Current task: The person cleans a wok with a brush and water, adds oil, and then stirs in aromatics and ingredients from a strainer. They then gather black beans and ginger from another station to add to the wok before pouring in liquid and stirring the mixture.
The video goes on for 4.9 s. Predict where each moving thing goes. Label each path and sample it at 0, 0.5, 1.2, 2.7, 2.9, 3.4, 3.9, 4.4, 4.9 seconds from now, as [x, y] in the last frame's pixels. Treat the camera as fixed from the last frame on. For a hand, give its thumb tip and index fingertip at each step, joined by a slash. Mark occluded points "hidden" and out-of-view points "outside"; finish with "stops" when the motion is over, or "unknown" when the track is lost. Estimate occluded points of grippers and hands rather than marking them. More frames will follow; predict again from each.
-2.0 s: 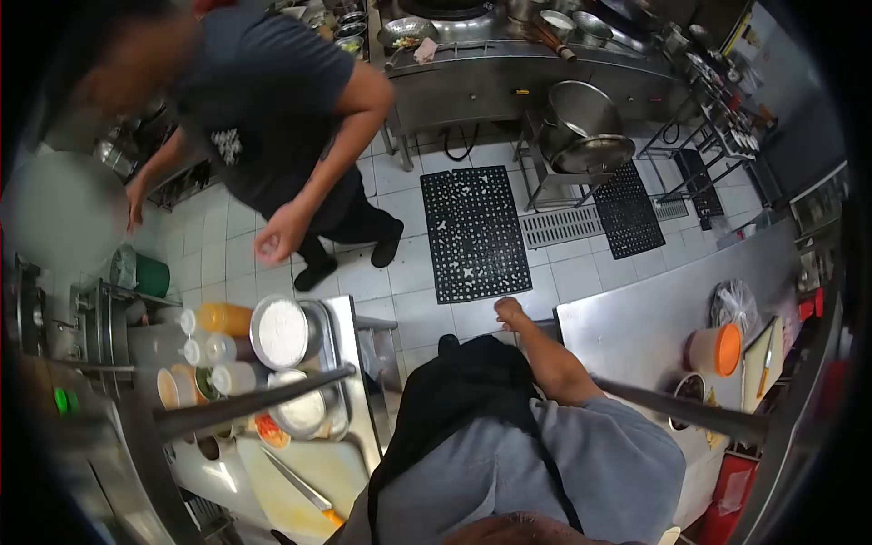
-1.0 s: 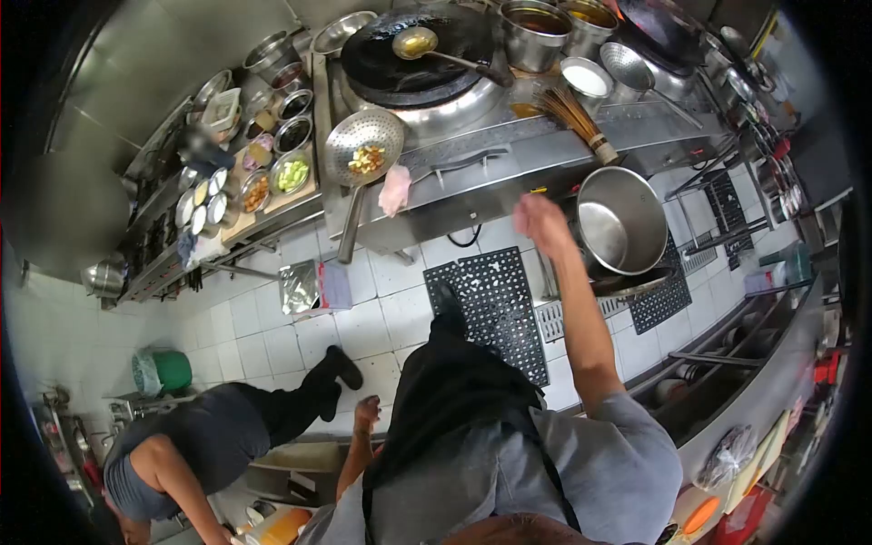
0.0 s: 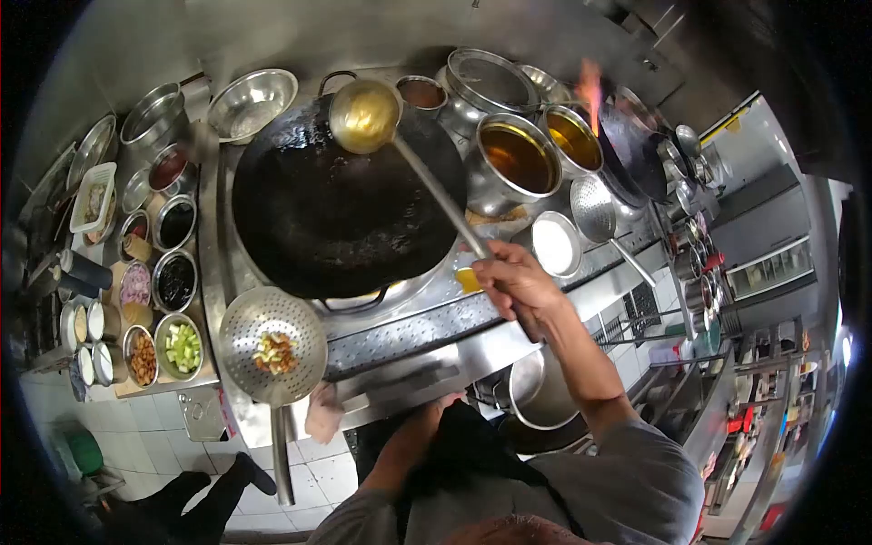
long metal ladle with wooden grip: [429, 188] [543, 102] [546, 86] [525, 107] [533, 97] [528, 72] [436, 255] [318, 289] [321, 299]
bamboo wok brush: [535, 307] [535, 307] [535, 307] [535, 307] [535, 307] [535, 307] [535, 307] [532, 303] [358, 235]
left hand: [460, 398]/[454, 395] [473, 384]/[466, 384] [481, 377]/[472, 379] [392, 298]/[378, 314] [392, 297]/[379, 312] [398, 327]/[385, 298] [438, 249]/[468, 271] [293, 353]/[327, 341] [310, 346]/[341, 342]
right hand: [479, 267]/[465, 252] [554, 128]/[555, 134] [568, 85]/[555, 91] [531, 113]/[529, 116] [552, 85]/[555, 87] [589, 75]/[545, 85] [496, 288]/[473, 314] [540, 344]/[554, 310] [413, 253]/[414, 227]

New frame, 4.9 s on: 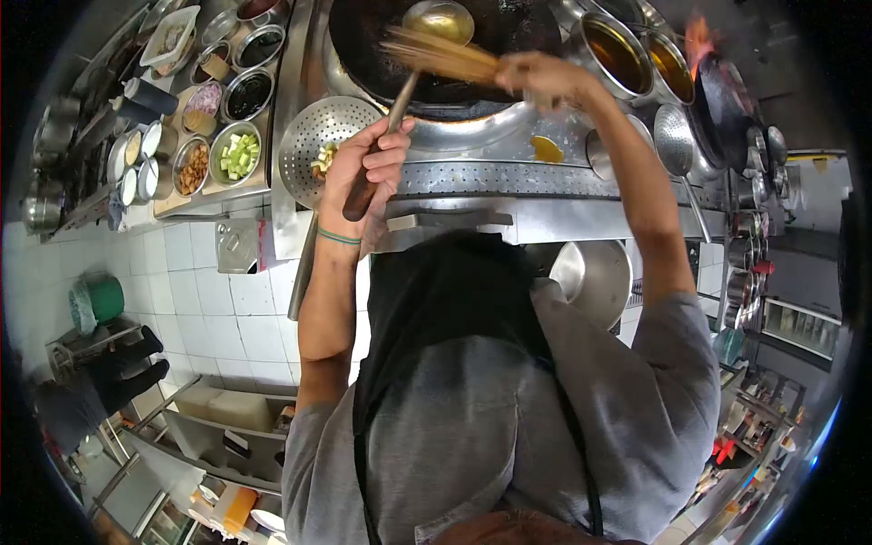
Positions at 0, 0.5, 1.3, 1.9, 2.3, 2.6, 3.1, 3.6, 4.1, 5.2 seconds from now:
long metal ladle with wooden grip: [403, 101] [392, 103] [412, 89] [421, 87] [421, 86] [402, 75] [399, 82] [387, 85] [396, 80] [399, 97]
bamboo wok brush: [452, 59] [514, 18] [443, 42] [468, 24] [450, 37] [454, 5] [423, 49] [455, 34] [473, 11] [536, 58]
left hand: [384, 124]/[417, 125] [372, 137]/[402, 134] [383, 128]/[417, 129] [389, 121]/[423, 124] [386, 118]/[418, 122] [381, 149]/[372, 137] [361, 153]/[354, 115] [342, 163]/[337, 122] [331, 163]/[332, 124] [387, 166]/[388, 162]
right hand: [505, 79]/[508, 65] [543, 44]/[542, 16] [488, 55]/[483, 39] [494, 48]/[494, 26] [491, 55]/[493, 35] [496, 51]/[501, 24] [489, 88]/[486, 57] [500, 70]/[499, 44] [498, 34]/[498, 14] [564, 113]/[577, 85]

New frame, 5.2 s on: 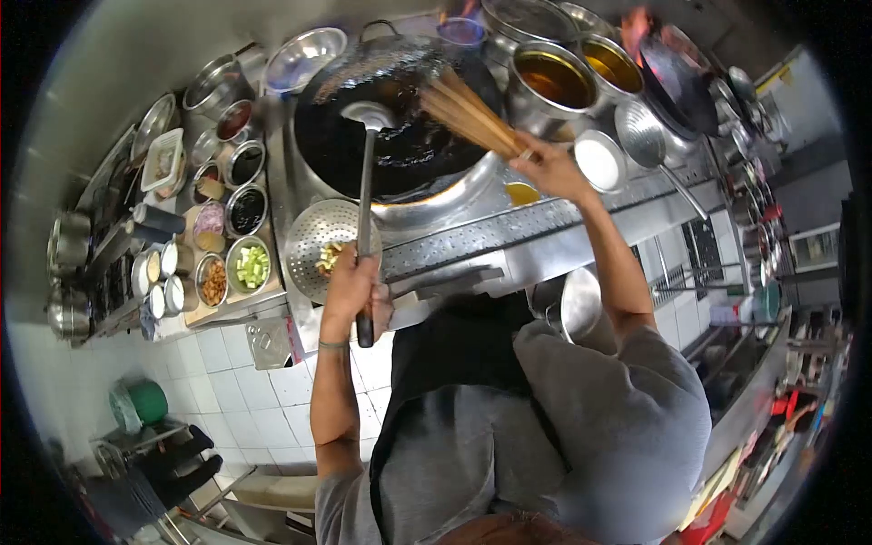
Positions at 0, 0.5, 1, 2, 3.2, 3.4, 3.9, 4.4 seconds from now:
long metal ladle with wooden grip: [367, 198] [506, 230] [556, 224] [501, 258] stops
bamboo wok brush: [476, 119] [622, 113] [632, 162] [333, 127] [332, 108] [334, 124] [364, 103] [371, 127]
left hand: [373, 258]/[374, 254] [495, 271]/[484, 269] [575, 271]/[559, 279] unknown
right hand: [513, 163]/[518, 130] [627, 161]/[631, 150] [633, 206]/[634, 197] [365, 146]/[365, 123] [357, 130]/[366, 117] [365, 148]/[372, 131] [388, 122]/[396, 103] [396, 146]/[399, 126]

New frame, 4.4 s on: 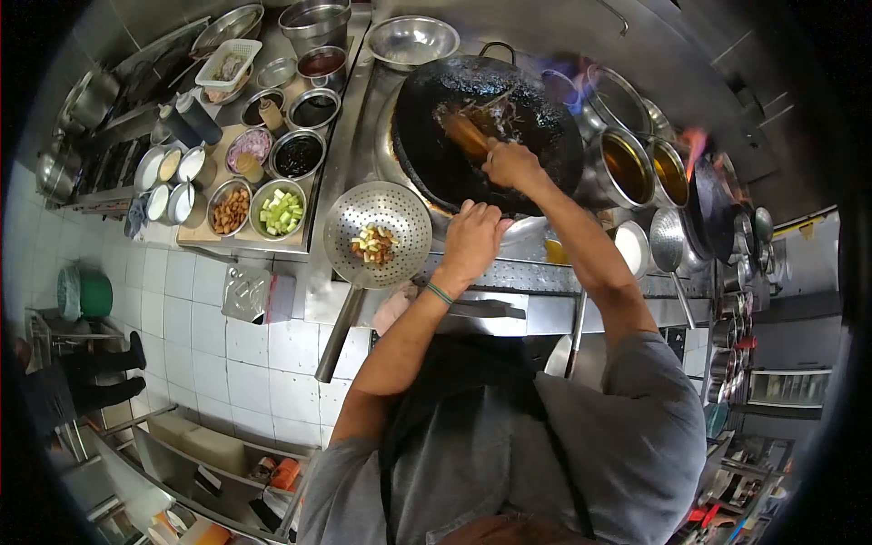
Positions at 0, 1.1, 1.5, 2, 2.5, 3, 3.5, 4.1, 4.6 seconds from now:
large black wok: [488, 136] [485, 138] [486, 138] [489, 136] [487, 136] [490, 137] [486, 139] [472, 137] [467, 136]
bamboo wok brush: [470, 138] [471, 114] [569, 185] [559, 131] [526, 112] [462, 101] [479, 167] [599, 171] [642, 212]
left hand: [509, 223]/[495, 223] [506, 224]/[493, 223] [505, 224]/[495, 224] [505, 222]/[494, 223] [505, 223]/[495, 223] [506, 221]/[499, 220] [474, 199]/[465, 215] [463, 204]/[461, 206] [457, 222]/[454, 221]
right hand: [486, 166]/[494, 150] [480, 143]/[493, 131] [588, 201]/[592, 190] [587, 159]/[586, 140] [547, 139]/[547, 118] [472, 141]/[485, 117] [512, 194]/[503, 164] [589, 231]/[609, 205] [629, 257]/[647, 243]

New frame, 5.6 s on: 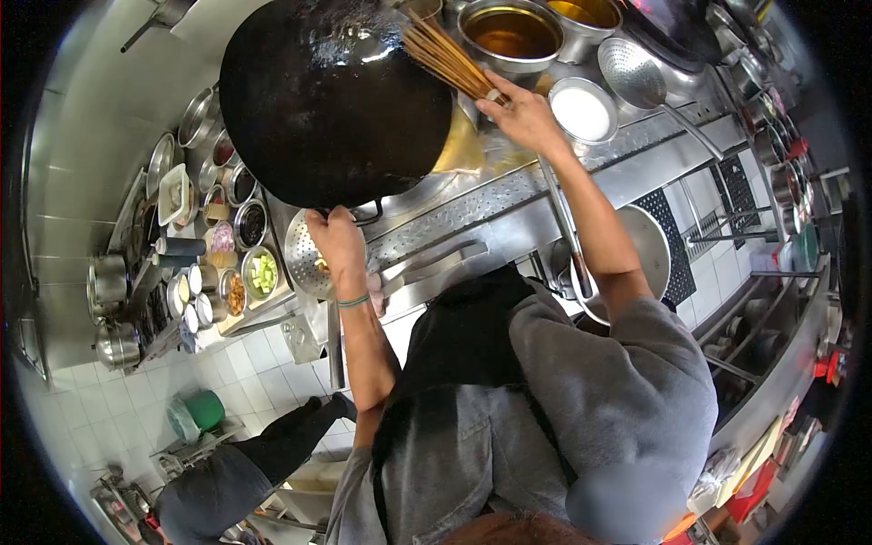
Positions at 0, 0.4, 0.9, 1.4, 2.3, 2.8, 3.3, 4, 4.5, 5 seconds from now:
large black wok: [337, 98] [362, 92] [355, 98] [355, 111] [349, 113] [349, 114] [358, 110] [354, 104] [355, 111] [355, 111]
long metal ladle with wooden grip: [559, 207] [559, 207] [559, 207] [559, 207] [559, 207] [559, 207] [559, 207] [559, 207] [559, 207] [548, 180]
bamboo wok brush: [452, 61] [439, 64] [447, 51] [316, 145] [382, 29] [391, 30] [434, 34] [511, 199] [507, 200] [501, 204]
left hand: [338, 210]/[334, 199] [343, 201]/[335, 205] [338, 211]/[334, 204] [357, 183]/[363, 197] [374, 184]/[372, 191] [374, 187]/[375, 192] [379, 183]/[378, 180] [379, 182]/[377, 184] [441, 264]/[441, 252] [505, 278]/[514, 279]
right hand: [480, 103]/[491, 72] [461, 102]/[470, 74] [471, 85]/[480, 64] [358, 158]/[345, 130] [392, 69]/[397, 39] [399, 72]/[410, 53] [450, 90]/[462, 54] [535, 247]/[545, 226] [523, 253]/[545, 216] [578, 249]/[585, 233]

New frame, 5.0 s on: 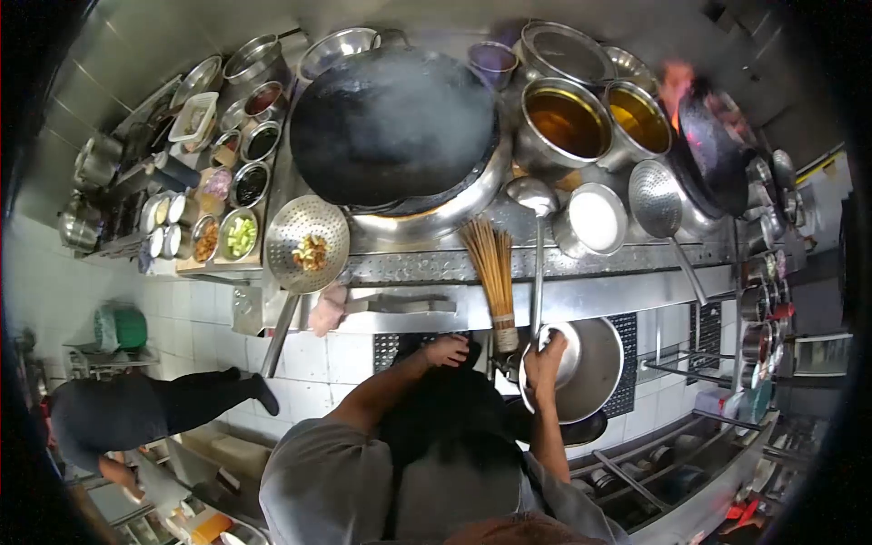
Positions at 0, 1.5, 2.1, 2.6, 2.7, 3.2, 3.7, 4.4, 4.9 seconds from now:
long metal ladle with wooden grip: [538, 270] [606, 190] [590, 181] [469, 148] [464, 162] [460, 190] [463, 183] [446, 169] [477, 185]
large perforated metal strainer: [307, 247] [307, 247] [307, 247] [307, 247] [307, 247] [307, 247] [241, 204] [339, 94] [228, 198]
chopped aromatics: [309, 252] [309, 252] [309, 252] [309, 252] [309, 252] [309, 252] [242, 214] [394, 154] [394, 154]
left hand: [460, 339]/[468, 343] [463, 352]/[464, 345] [396, 372]/[400, 366] [381, 360]/[389, 349] [371, 355]/[380, 344] [276, 312]/[262, 318] [251, 337]/[251, 329] [296, 204]/[291, 200] [246, 314]/[248, 305]
right hand: [540, 342]/[551, 330] [595, 242]/[598, 229] [605, 234]/[594, 226] [461, 242]/[470, 206] [458, 255]/[473, 222] [451, 286]/[464, 259] [468, 305]/[479, 275] [483, 259]/[478, 222] [479, 287]/[490, 256]

